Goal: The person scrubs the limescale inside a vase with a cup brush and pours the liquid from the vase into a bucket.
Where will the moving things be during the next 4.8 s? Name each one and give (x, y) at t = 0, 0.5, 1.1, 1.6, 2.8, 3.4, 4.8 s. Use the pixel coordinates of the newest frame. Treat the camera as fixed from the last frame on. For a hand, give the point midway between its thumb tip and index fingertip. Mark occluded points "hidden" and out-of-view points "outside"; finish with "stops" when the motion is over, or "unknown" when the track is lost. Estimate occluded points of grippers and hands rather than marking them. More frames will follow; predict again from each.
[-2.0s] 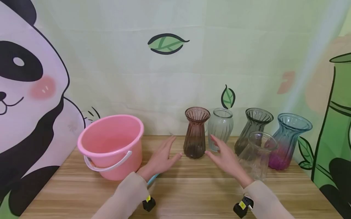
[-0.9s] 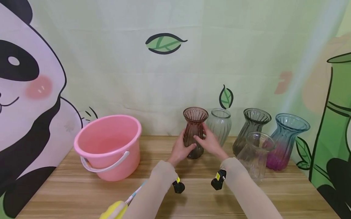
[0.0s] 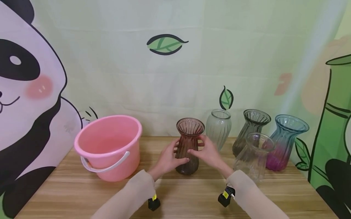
brown ribbed glass vase: (189, 147) (185, 160) (184, 171) stops
cup brush with yellow sponge and blue handle: (132, 197) (132, 197) (132, 197) hidden (135, 194) (135, 180) (123, 141)
left hand: (183, 145) (179, 157) (178, 167) (173, 170) (160, 165) (164, 146) (84, 118)
right hand: (188, 140) (187, 151) (186, 159) (187, 163) (185, 172) (185, 172) (184, 169)

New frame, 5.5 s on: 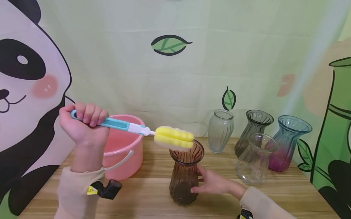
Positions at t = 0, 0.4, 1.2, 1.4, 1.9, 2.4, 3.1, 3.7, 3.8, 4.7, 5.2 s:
cup brush with yellow sponge and blue handle: (136, 129) (152, 132) (181, 138) (184, 143) (187, 167) (186, 168) (186, 143) (188, 163) (187, 168) (186, 161) (185, 145)
left hand: (85, 110) (112, 102) (176, 98) (182, 105) (188, 131) (185, 131) (185, 102) (188, 127) (188, 131) (186, 124) (184, 108)

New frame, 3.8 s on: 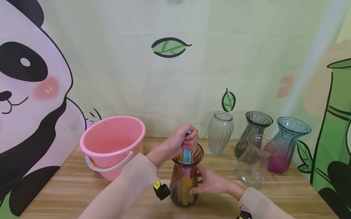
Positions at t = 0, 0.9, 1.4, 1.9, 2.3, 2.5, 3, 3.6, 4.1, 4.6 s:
cup brush with yellow sponge and blue handle: (187, 168) (186, 161) (185, 145) (188, 168) (187, 168) (187, 163) (185, 146) (187, 169) (187, 168) (184, 144)
left hand: (187, 131) (186, 125) (184, 109) (190, 132) (188, 132) (188, 126) (186, 109) (190, 134) (187, 132) (184, 105)

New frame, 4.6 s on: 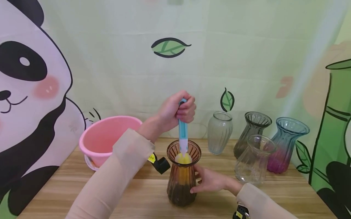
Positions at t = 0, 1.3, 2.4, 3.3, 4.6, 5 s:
cup brush with yellow sponge and blue handle: (184, 144) (185, 167) (185, 154) (185, 167) stops
left hand: (184, 105) (187, 130) (185, 118) (186, 130) stops

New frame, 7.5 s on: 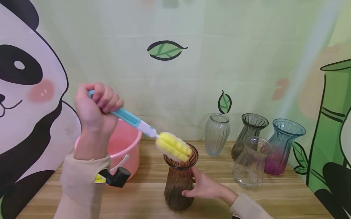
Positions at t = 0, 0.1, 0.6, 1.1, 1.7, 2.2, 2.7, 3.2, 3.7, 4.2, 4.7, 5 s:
brown ribbed glass vase: (180, 177) (180, 177) (180, 177) (180, 177) (180, 177) (180, 177) (180, 177) (180, 177) (180, 177) (180, 177) (177, 171) (176, 157)
cup brush with yellow sponge and blue handle: (145, 128) (130, 123) (109, 149) (124, 175) (134, 182) (132, 189) (132, 189) (133, 188) stops
left hand: (103, 95) (81, 92) (85, 107) (150, 131) (164, 143) (162, 155) (161, 161) (165, 151) (136, 138) (90, 135) (84, 139) (83, 140)
right hand: (180, 172) (179, 173) (180, 174) (180, 174) (180, 174) (180, 173) (181, 172) (182, 171) (178, 171) (178, 171) (175, 166) (174, 155)

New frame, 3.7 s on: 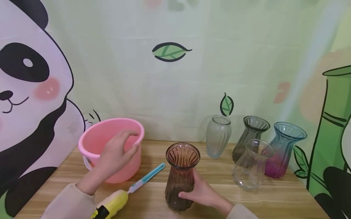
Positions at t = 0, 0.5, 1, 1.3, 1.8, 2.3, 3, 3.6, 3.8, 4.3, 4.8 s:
brown ribbed glass vase: (181, 177) (181, 177) (179, 171) (177, 157) (174, 131) (169, 117) (164, 115) (165, 121) (168, 121) (178, 140) (183, 148)
left hand: (139, 137) (94, 132) (87, 136) (87, 137) (86, 137) (86, 137) (87, 137) (109, 125) (141, 127) (173, 135) (181, 142)
right hand: (179, 171) (179, 171) (177, 165) (176, 155) (174, 132) (165, 116) (162, 111) (167, 122) (169, 125) (177, 138) (181, 145)

